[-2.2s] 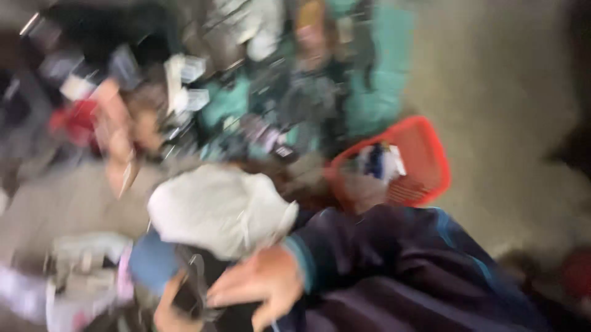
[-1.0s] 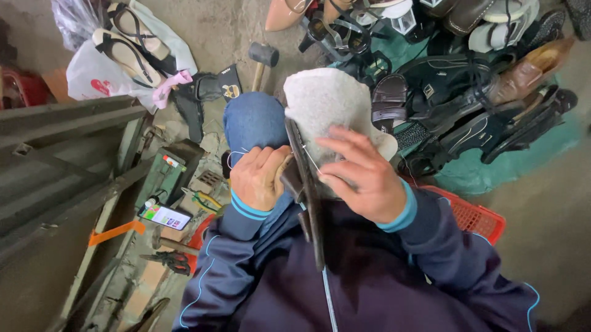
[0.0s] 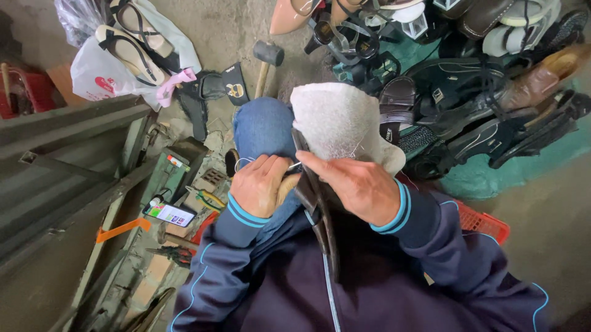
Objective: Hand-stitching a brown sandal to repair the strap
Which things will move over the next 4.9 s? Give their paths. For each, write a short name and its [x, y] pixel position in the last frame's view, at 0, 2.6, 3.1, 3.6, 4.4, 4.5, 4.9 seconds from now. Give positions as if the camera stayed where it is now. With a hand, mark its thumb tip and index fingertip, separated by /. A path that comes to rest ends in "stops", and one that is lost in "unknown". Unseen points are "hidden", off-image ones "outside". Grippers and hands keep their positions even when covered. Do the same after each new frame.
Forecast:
brown Nike sandal: [316, 201] [317, 152] [349, 175] [391, 207] [380, 189] [376, 188] [355, 187]
stitching awl: [290, 168] hidden hidden hidden [308, 185] [320, 178] [296, 181]
white thread: [295, 164] [410, 198] [328, 168] [240, 135] [263, 161] [253, 169] [263, 155]
right hand: [327, 176]/[301, 152] [295, 211]/[302, 172] unknown

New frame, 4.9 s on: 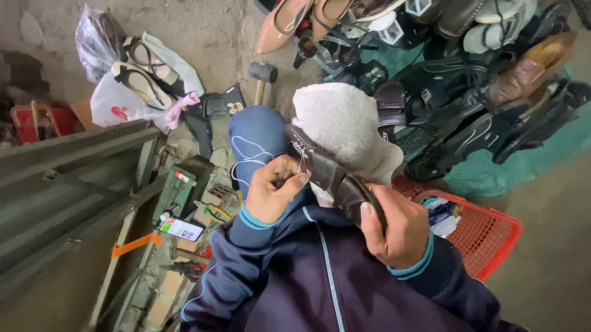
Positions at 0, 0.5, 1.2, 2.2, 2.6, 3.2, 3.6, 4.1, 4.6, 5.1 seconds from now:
brown Nike sandal: [334, 179] [333, 174] [346, 169] [346, 164] [353, 157] [326, 165] [320, 171] [323, 168] [328, 169] [371, 160]
stitching awl: [284, 180] [279, 194] hidden hidden hidden hidden [305, 183] [309, 182] [314, 180] [256, 158]
white thread: [253, 157] [256, 157] [240, 154] [246, 161] [219, 176] [257, 156] [405, 142] [249, 160] [252, 160] [275, 174]
left hand: [306, 176]/[303, 177] [301, 178]/[295, 186] [292, 153]/[300, 144] [165, 212]/[175, 220] [66, 246]/[80, 229] [302, 174]/[305, 151] [300, 183]/[297, 154] [303, 180]/[299, 152] [305, 178]/[302, 150] [252, 173]/[252, 145]
right hand: [367, 204]/[362, 192] [376, 192]/[364, 179] [401, 187]/[385, 181] [396, 181]/[382, 176] [401, 176]/[392, 166] [352, 188]/[349, 174] [553, 125]/[539, 149] [354, 238]/[371, 160] [351, 229]/[367, 211] [398, 169]/[406, 155]

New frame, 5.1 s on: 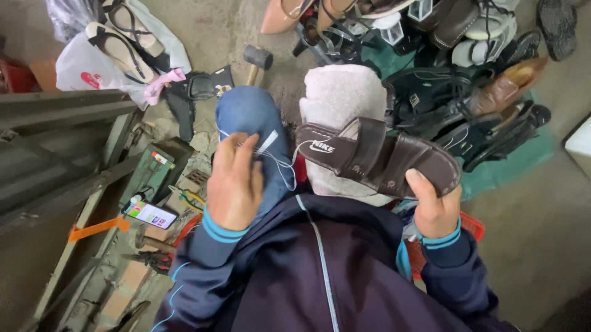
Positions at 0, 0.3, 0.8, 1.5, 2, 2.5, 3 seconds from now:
brown Nike sandal: [377, 159] [382, 155] [382, 156] [372, 169] [326, 199] [332, 205] [339, 209]
stitching awl: [262, 148] [313, 155] [320, 152] [320, 151] hidden hidden hidden
white thread: [281, 166] [256, 147] [255, 146] [244, 146] [357, 191] [369, 192] [376, 194]
left hand: [256, 163]/[259, 134] [307, 175]/[319, 158] [311, 169]/[328, 153] [301, 163]/[323, 152] [290, 173]/[306, 163] [296, 174]/[310, 165] [304, 174]/[316, 170]
right hand: [404, 169]/[413, 155] [424, 166]/[425, 148] [424, 169]/[423, 156] [389, 199]/[392, 172] [326, 232]/[339, 193] [338, 236]/[347, 195] [341, 243]/[354, 199]

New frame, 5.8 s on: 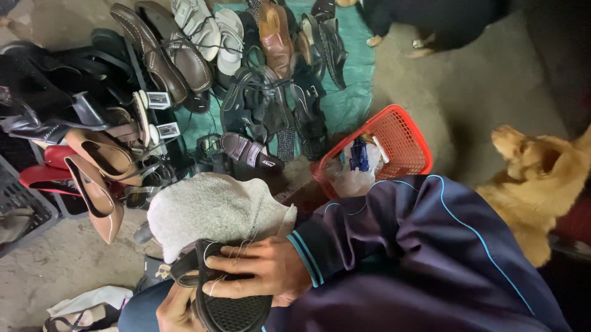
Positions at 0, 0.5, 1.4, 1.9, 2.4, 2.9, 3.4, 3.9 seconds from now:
brown Nike sandal: [220, 288] [214, 288] [222, 285] [242, 305] [237, 303] [234, 310] [233, 312] [215, 299]
white thread: [231, 256] [233, 251] [213, 266] [220, 272] [226, 277] [226, 281] [233, 244] [187, 272]
right hand: [270, 292]/[214, 286] [263, 298]/[208, 287] [256, 305]/[206, 273] [262, 316]/[212, 299] [255, 310]/[213, 300] [253, 318]/[212, 309] [221, 201]/[209, 199] [222, 274]/[219, 273]

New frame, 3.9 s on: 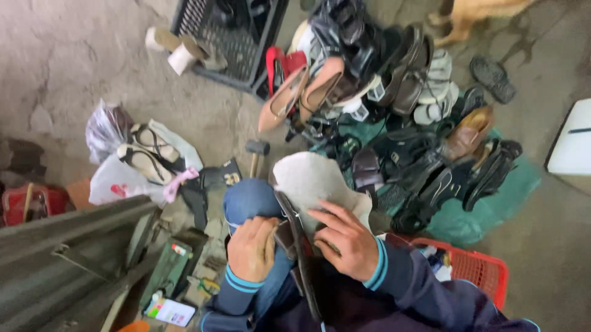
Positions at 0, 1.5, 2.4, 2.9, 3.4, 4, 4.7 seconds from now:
brown Nike sandal: [297, 251] [296, 247] [309, 234] [304, 240] [299, 244] [301, 241] [309, 230]
stitching awl: hidden [277, 224] hidden hidden [277, 228] [257, 248] [284, 241]
white thread: [300, 214] [293, 211] [235, 222] [234, 226] [293, 215] [273, 229] [285, 225]
left hand: [275, 230]/[278, 221] [275, 226]/[274, 226] [288, 217]/[285, 211] [287, 222]/[283, 219] [288, 231]/[268, 240] [269, 247]/[264, 263] [292, 239]/[291, 235]
right hand: [319, 243]/[319, 240] [304, 220]/[299, 201] [314, 213]/[304, 201] [316, 217]/[306, 213] [306, 216]/[295, 218] [325, 237]/[317, 241] [339, 260]/[327, 219]

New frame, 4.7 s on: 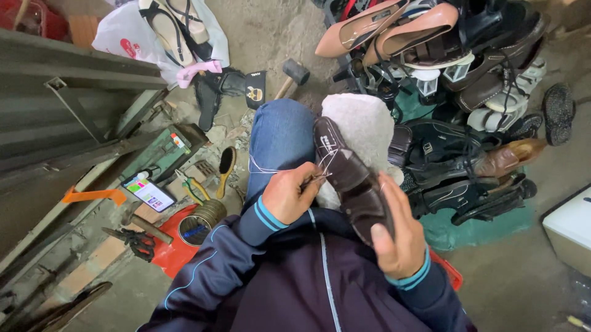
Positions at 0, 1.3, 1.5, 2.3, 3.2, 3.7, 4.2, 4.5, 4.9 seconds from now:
brown Nike sandal: [353, 183] [364, 166] [362, 168] [344, 181] [350, 179] [372, 175] [386, 175] stops
stitching awl: [310, 179] [123, 230] [143, 220] [330, 191] [343, 191] [346, 190] [342, 170] [347, 166] [350, 164]
white thread: [319, 164] [240, 177] [276, 164] [377, 158] [270, 172] [271, 171] [278, 170] stops
left hand: [320, 181]/[319, 177] [116, 226]/[116, 253] [149, 221]/[145, 222] [325, 180]/[331, 162] [331, 173]/[338, 159] [338, 177]/[346, 163] [327, 190]/[339, 171] [331, 183]/[347, 170] [332, 182]/[349, 169]
right hand: [375, 227]/[377, 180] [411, 194]/[398, 183] [407, 191]/[393, 192] [479, 173]/[466, 196] [367, 262]/[376, 212] [378, 199]/[390, 188] [434, 190]/[431, 180] stops

